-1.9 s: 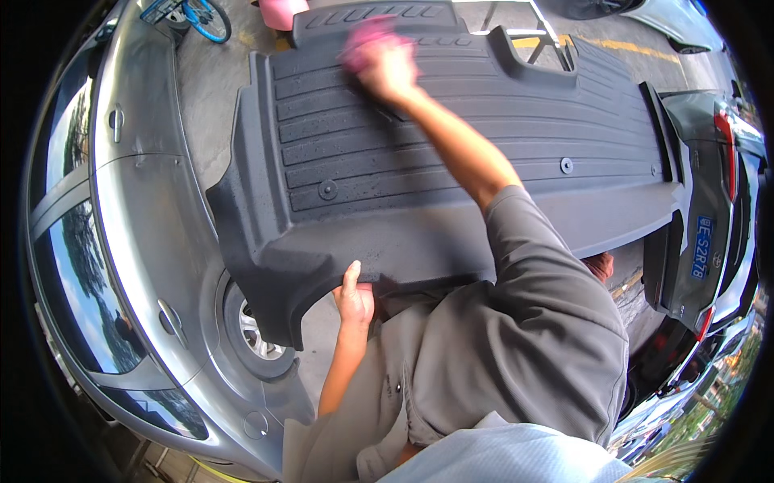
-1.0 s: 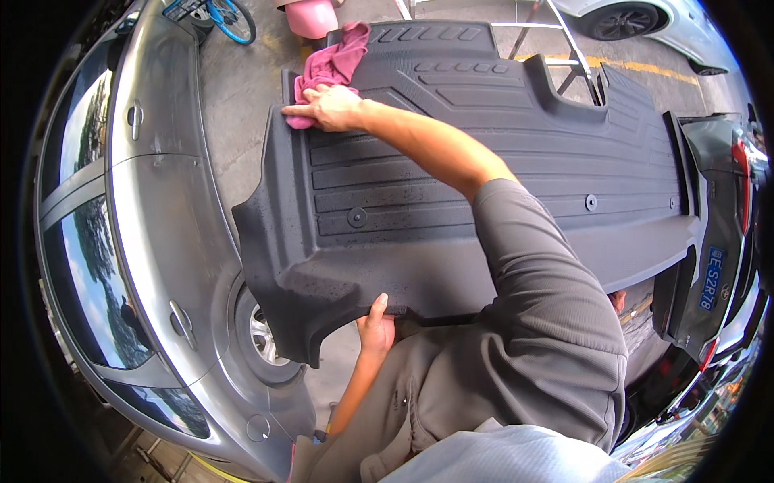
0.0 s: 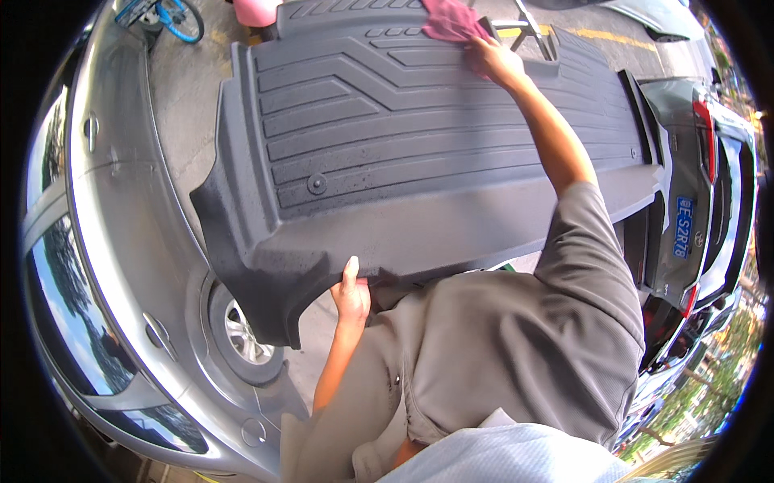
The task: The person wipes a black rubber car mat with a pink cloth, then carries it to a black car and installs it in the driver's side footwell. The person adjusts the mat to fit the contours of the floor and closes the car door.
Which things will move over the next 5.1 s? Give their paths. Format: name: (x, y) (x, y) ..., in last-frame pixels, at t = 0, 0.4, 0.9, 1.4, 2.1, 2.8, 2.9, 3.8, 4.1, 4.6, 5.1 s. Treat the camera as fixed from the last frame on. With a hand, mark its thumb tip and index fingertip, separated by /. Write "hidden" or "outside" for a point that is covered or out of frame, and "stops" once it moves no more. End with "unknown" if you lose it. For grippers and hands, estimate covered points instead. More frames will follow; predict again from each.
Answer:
black rubber car mat: (514, 147) (504, 153) (465, 180) (473, 179) (493, 182) (428, 163) (416, 174) (490, 146) (490, 149) (464, 132) (466, 142)
pink cloth: (453, 22) (362, 77) (491, 119) (296, 194) (411, 178) (286, 81) (278, 66) (323, 90) (366, 11) (295, 182) (266, 231)
left hand: (350, 261)/(344, 247) (354, 257)/(344, 242) (353, 263)/(355, 248) (238, 348)/(229, 347) (260, 334)/(267, 316) (261, 344)/(270, 326) (262, 344)/(271, 326) (263, 345)/(270, 325) (265, 344)/(274, 326) (264, 345)/(274, 327) (268, 352)/(275, 332)
right hand: (477, 58)/(472, 42) (350, 106)/(345, 94) (533, 136)/(534, 121) (280, 206)/(268, 198) (415, 136)/(396, 120) (290, 52)/(295, 41) (283, 49)/(292, 43) (337, 111)/(325, 88) (346, 32)/(367, 15) (287, 166)/(270, 150) (290, 235)/(266, 226)

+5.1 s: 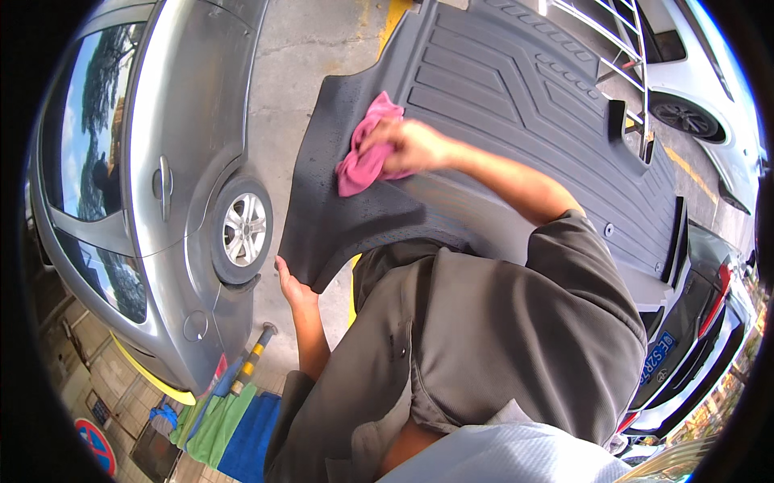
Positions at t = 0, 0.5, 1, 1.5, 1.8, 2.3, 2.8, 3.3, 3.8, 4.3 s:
black rubber car mat: (568, 181) (562, 201) (563, 222) (554, 232) (551, 226) (566, 224) (544, 226) (559, 220) (565, 205) (565, 206)
pink cloth: (368, 145) (384, 156) (519, 218) (414, 205) (316, 254) (450, 154) (276, 250) (311, 227) (377, 67) (393, 90)
left hand: (277, 257)/(295, 242) (279, 259)/(298, 244) (277, 260)/(300, 237) (278, 254)/(302, 234) (282, 250)/(307, 234) (281, 248)/(301, 231) (271, 265)/(294, 234) (300, 257)/(309, 238) stops
right hand: (388, 162)/(371, 141) (403, 171)/(388, 148) (524, 207)/(517, 189) (430, 228)/(429, 205) (332, 293)/(322, 272) (454, 156)/(460, 138) (298, 268)/(282, 250) (334, 245)/(313, 233) (390, 68)/(392, 40) (404, 99)/(405, 77)

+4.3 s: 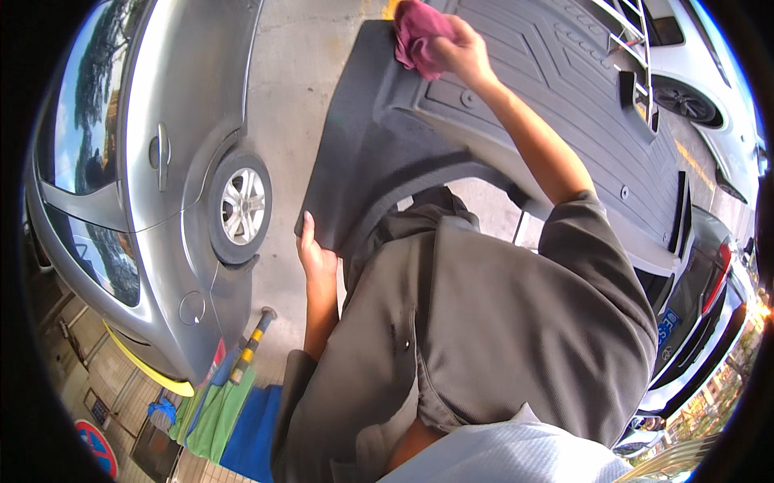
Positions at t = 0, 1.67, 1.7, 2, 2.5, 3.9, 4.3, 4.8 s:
black rubber car mat: (587, 157) (584, 150) (586, 149) (591, 128) (591, 128) (602, 150) (593, 161) (613, 175)
pink cloth: (420, 36) (622, 245) (628, 249) (578, 214) (660, 255) (597, 198) (649, 218) (644, 180)
left hand: (308, 214)/(316, 204) (289, 179)/(303, 170) (287, 178)/(301, 168) (312, 232)/(340, 205) (594, 233)/(583, 218) (639, 244)/(634, 234) (639, 247)/(636, 239) (649, 250)/(645, 240)
right hand: (432, 44)/(431, 26) (605, 256)/(619, 248) (615, 260)/(632, 253) (565, 230)/(577, 221) (653, 265)/(661, 260) (603, 201)/(598, 191) (659, 232)/(655, 226) (633, 197)/(635, 187)

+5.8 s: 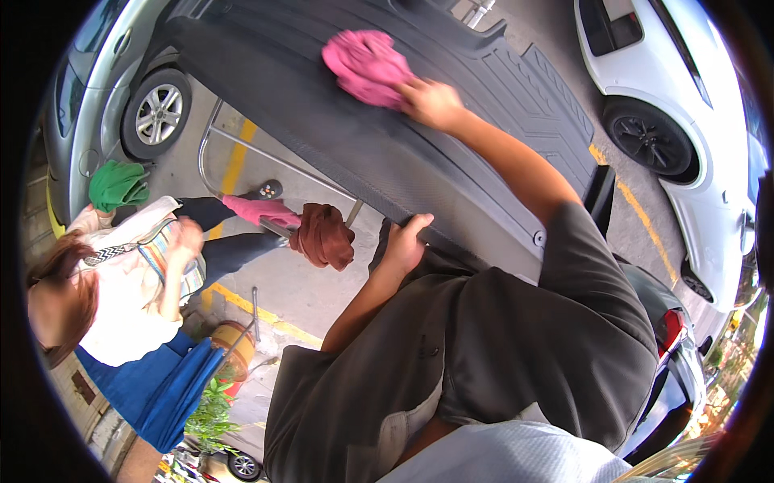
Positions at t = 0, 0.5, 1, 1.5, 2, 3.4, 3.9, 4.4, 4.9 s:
black rubber car mat: (381, 115) (382, 91) (379, 85) (451, 83) (480, 93) (288, 362) stops
pink cloth: (366, 68) (412, 58) (522, 103) (486, 46) (385, 56) hidden (438, 74) (446, 92) (449, 87)
left hand: (428, 219)/(428, 203) (427, 222)/(426, 206) (418, 224)/(415, 204) (398, 222)/(400, 198) (402, 216)/(404, 194) (183, 456)/(180, 462) (165, 448)/(167, 449) (153, 439)/(158, 444) (122, 399)/(131, 397)
right hand: (402, 107)/(401, 90) (407, 66)/(402, 44) (524, 90)/(537, 80) (496, 31)/(498, 31) (400, 82)/(380, 69) (435, 86)/(449, 69) (437, 94)/(452, 75) (438, 90)/(453, 72) (440, 84)/(454, 58)

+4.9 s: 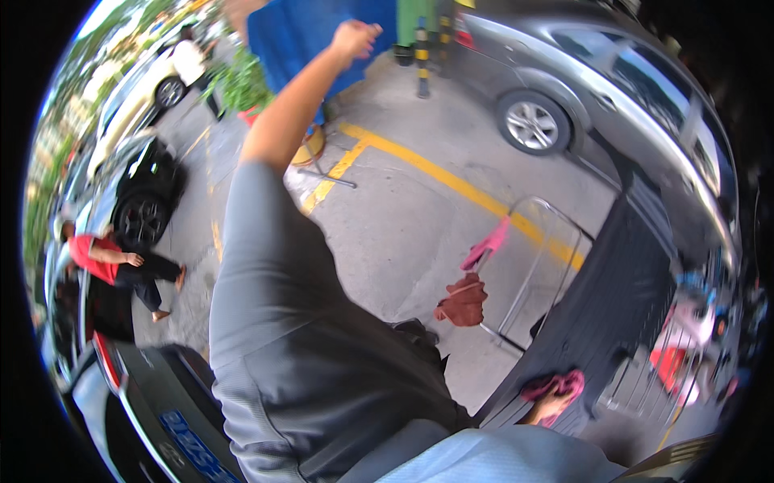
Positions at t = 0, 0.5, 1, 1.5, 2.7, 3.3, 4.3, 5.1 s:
black rubber car mat: (593, 350) (593, 350) (589, 406) (576, 416) (558, 456) (557, 462) (564, 429) (557, 401)
pink cloth: (554, 389) (538, 373) (514, 405) (446, 470) (305, 466) (286, 445) outside outside
left hand: (380, 26)/(373, 36) (550, 355)/(547, 347) (508, 389)/(500, 394) (494, 386)/(496, 389) (505, 386)/(500, 396) (507, 387)/(501, 396) (497, 381)/(497, 389) (491, 374)/(495, 379)
right hand: (557, 382)/(576, 389) (516, 377)/(538, 371) (499, 407)/(516, 400) (434, 474)/(447, 468) (296, 469)/(305, 473) (271, 447)/(275, 451) outside outside

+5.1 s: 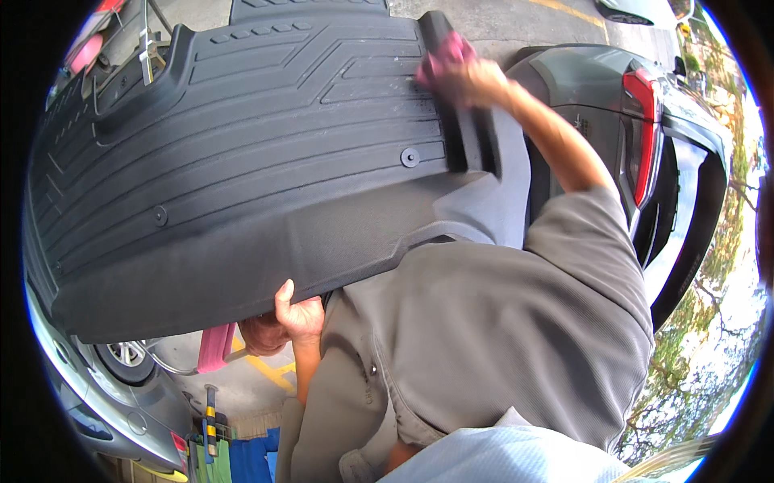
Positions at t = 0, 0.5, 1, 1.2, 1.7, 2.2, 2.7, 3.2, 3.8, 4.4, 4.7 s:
black rubber car mat: (212, 199) (201, 203) (194, 209) (190, 217) (204, 207) (203, 205) (203, 201) (205, 202) (198, 203) stops
pink cloth: (445, 63) (414, 112) (287, 134) (216, 149) (419, 88) (405, 94) (379, 131) (395, 95) (385, 71) (408, 38) (269, 23)
right hand: (452, 90)/(450, 78) (442, 98)/(435, 73) (255, 180)/(244, 157) (262, 198)/(236, 200) (451, 142)/(454, 135) (412, 137)/(408, 93) (424, 120)/(405, 101) (429, 110)/(435, 96) (372, 89)/(395, 55) (408, 36)/(412, 26) (265, 42)/(262, 38)

